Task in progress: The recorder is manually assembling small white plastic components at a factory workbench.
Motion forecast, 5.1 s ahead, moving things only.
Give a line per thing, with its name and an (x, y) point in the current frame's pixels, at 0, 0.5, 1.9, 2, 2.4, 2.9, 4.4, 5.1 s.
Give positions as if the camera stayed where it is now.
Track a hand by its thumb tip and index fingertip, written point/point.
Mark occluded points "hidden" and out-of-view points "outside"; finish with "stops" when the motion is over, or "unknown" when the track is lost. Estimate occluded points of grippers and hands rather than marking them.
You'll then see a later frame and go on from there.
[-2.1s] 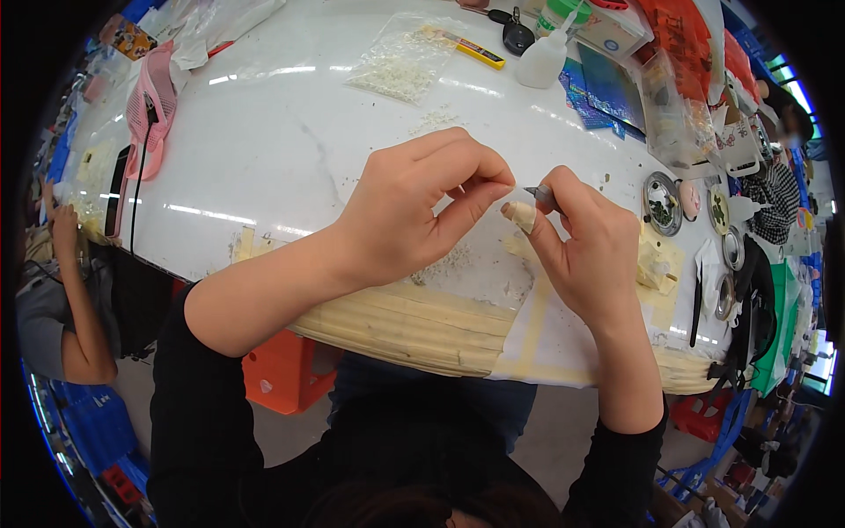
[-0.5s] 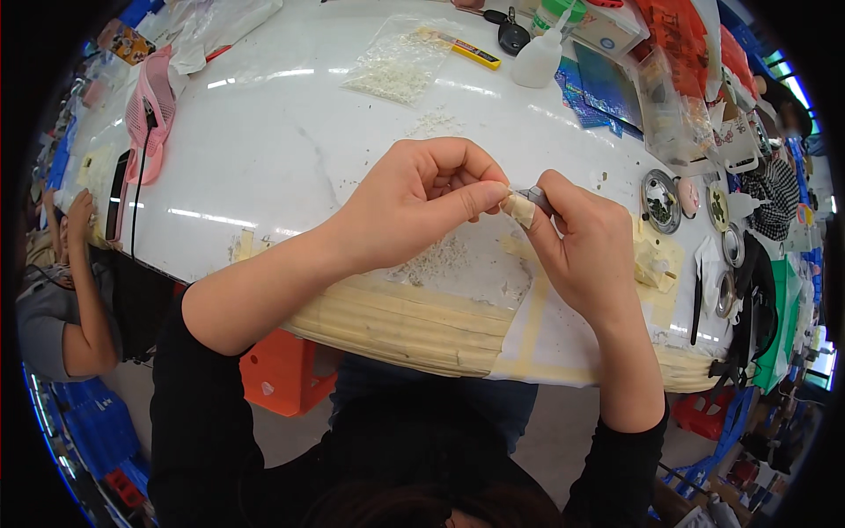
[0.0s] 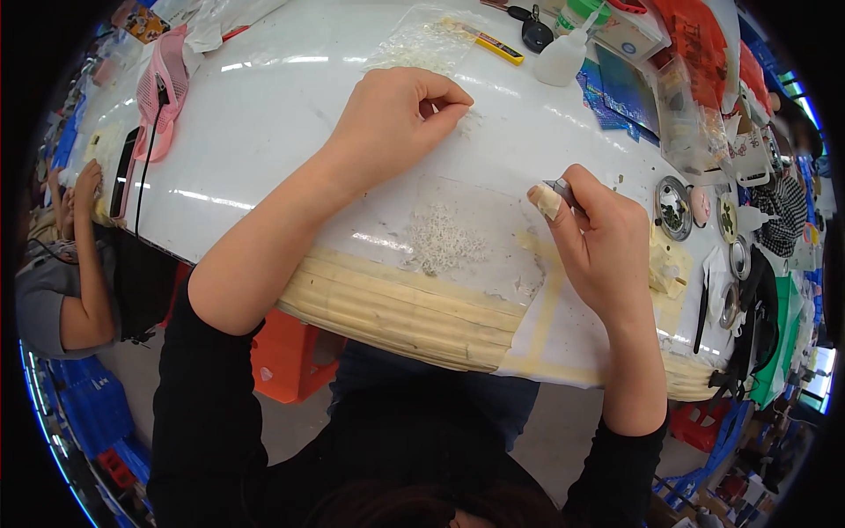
small metal craft knife: (564, 190) (561, 192) (587, 210) (590, 209) (586, 230) (560, 197) (553, 205) (554, 204)
left hand: (464, 115)/(463, 110) (461, 223)/(453, 208) (516, 182)/(504, 172) (518, 183)/(510, 175) (520, 187)/(522, 199) (502, 195)/(526, 182) stops
right hand: (533, 196)/(573, 215) (533, 196)/(571, 215) (548, 211)/(538, 191) (551, 209)/(541, 188) (555, 214)/(543, 187) (524, 212)/(564, 208) (540, 212)/(559, 214) (538, 212)/(560, 211)

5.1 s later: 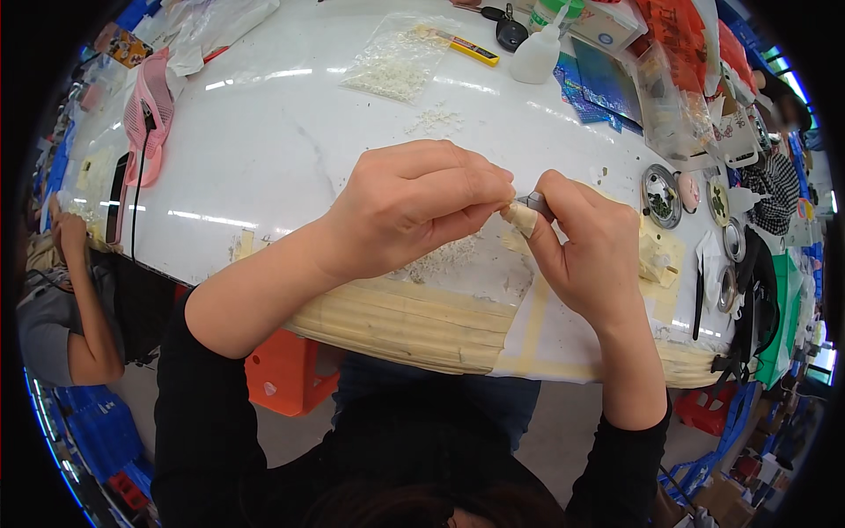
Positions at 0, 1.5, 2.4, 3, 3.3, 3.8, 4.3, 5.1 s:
small metal craft knife: (536, 203) (535, 208) (574, 208) (592, 209) (584, 210) (570, 240) (563, 218) (534, 197)
tiny white plastic piece: (512, 197) (512, 199) (506, 170) (532, 173) (527, 166) (499, 154) (497, 155) (511, 191)
left hand: (479, 202)/(505, 189) (480, 201)/(501, 187) (492, 167)/(499, 189) (489, 196)/(510, 178) (490, 211)/(518, 177) (470, 170)/(487, 145) (479, 161)/(490, 156) (489, 198)/(503, 190)
right hand: (521, 212)/(543, 210) (519, 217)/(542, 214) (552, 208)/(529, 170) (548, 203)/(545, 182) (540, 199)/(538, 168) (527, 242)/(505, 159) (508, 238)/(512, 168) (512, 212)/(542, 210)

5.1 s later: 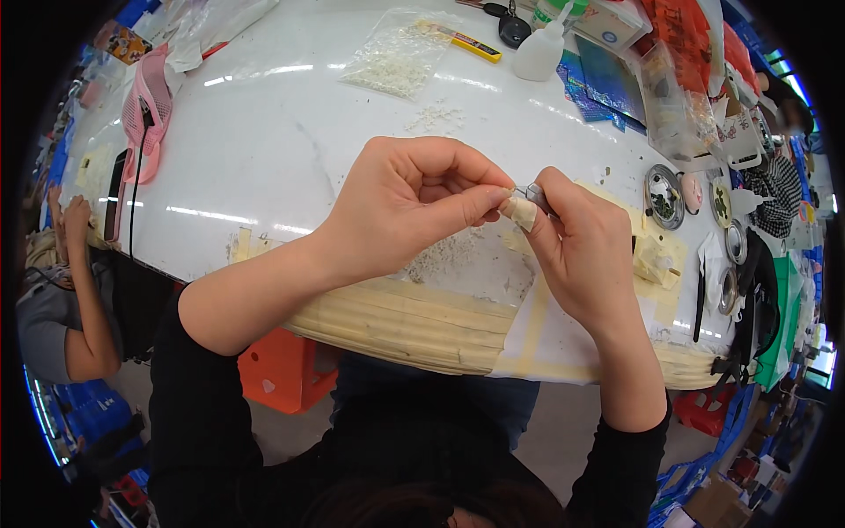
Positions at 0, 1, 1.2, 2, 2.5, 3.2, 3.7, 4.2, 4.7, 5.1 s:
small metal craft knife: (536, 195) (536, 204) (569, 182) (548, 200) (538, 206) (581, 212) (549, 190) (554, 212) (549, 191) (540, 200)
tiny white plastic piece: (512, 190) (514, 194) (499, 169) hidden hidden hidden hidden hidden hidden hidden
left hand: (490, 197)/(504, 189) (489, 200)/(503, 193) (483, 174)/(489, 171) (458, 159)/(479, 150) (463, 147)/(477, 133) (503, 196)/(505, 198) (498, 196)/(499, 192) (496, 194)/(498, 198) (489, 198)/(496, 187) (484, 201)/(501, 192)
right hand: (513, 211)/(544, 209) (512, 215)/(543, 220) (530, 188)/(571, 211) (548, 216)/(550, 205) (553, 220)/(551, 203) (539, 217)/(530, 195) (510, 216)/(538, 194) (540, 219)/(517, 172) (512, 216)/(544, 200) (522, 211)/(552, 210)

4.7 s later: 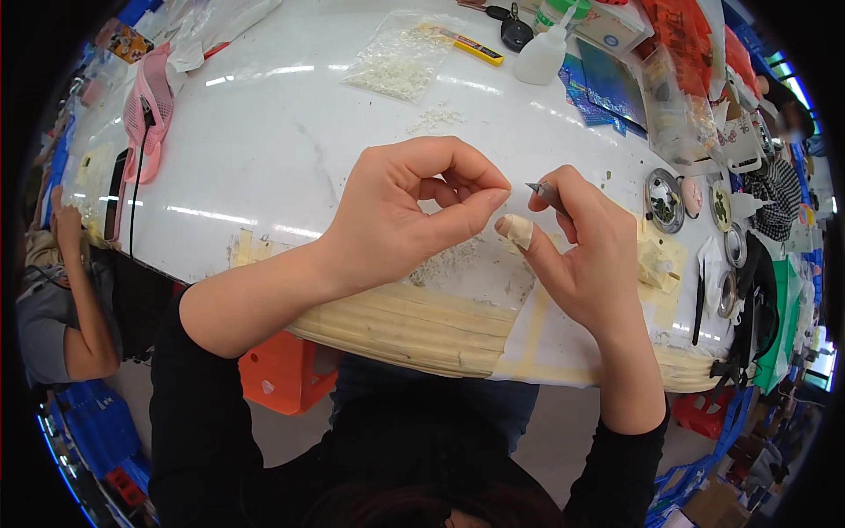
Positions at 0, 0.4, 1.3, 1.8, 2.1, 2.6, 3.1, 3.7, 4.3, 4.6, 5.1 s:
small metal craft knife: (549, 195) (540, 204) (537, 207) (536, 205) (535, 207) (533, 212) (540, 207) (532, 214) (541, 208) (539, 244) (566, 231)
tiny white plastic piece: (510, 190) (512, 201) (511, 205) (509, 204) (507, 206) (509, 209) (504, 207) (502, 212) (504, 208) (493, 184) (498, 186)
left hand: (490, 203)/(497, 191) (485, 205)/(502, 196) (482, 205)/(499, 197) (481, 208)/(496, 200) (477, 208)/(496, 201) (486, 213)/(492, 204) (495, 213)/(491, 215) (480, 215)/(488, 211) (488, 215)/(486, 211) (493, 196)/(486, 202) (494, 189)/(485, 195)
right hand: (512, 220)/(544, 204) (522, 215)/(552, 215) (525, 218)/(548, 218) (526, 216)/(550, 215) (533, 218)/(552, 216) (523, 223)/(546, 220) (520, 220)/(547, 213) (518, 224)/(548, 226) (522, 222)/(543, 218) (535, 233)/(509, 187) (540, 224)/(537, 206)

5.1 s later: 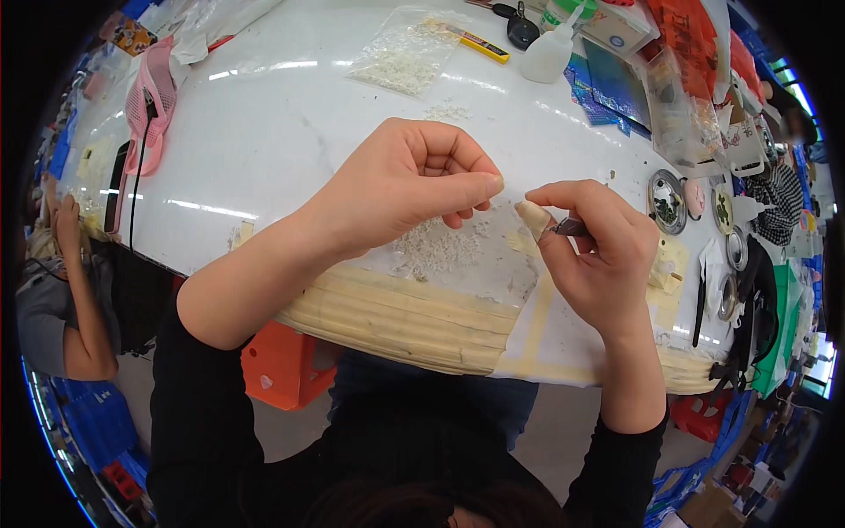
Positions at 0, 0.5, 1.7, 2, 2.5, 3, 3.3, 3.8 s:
small metal craft knife: (570, 228) (565, 234) (578, 240) (573, 238) (551, 197) (542, 205) stops
tiny white plastic piece: (503, 182) (514, 175) (509, 183) (511, 182) (519, 189) (520, 199) stops
left hand: (500, 185)/(490, 190) (499, 175)/(505, 185) (502, 195)/(511, 200) (502, 195)/(509, 199) (492, 200)/(508, 189) (488, 197)/(514, 187) stops
right hand: (544, 221)/(542, 203) (547, 223)/(524, 165) (541, 234)/(514, 176) (545, 232)/(515, 171) (519, 217)/(550, 204) (516, 212)/(551, 213) (525, 212)/(554, 215) (529, 218)/(547, 221)

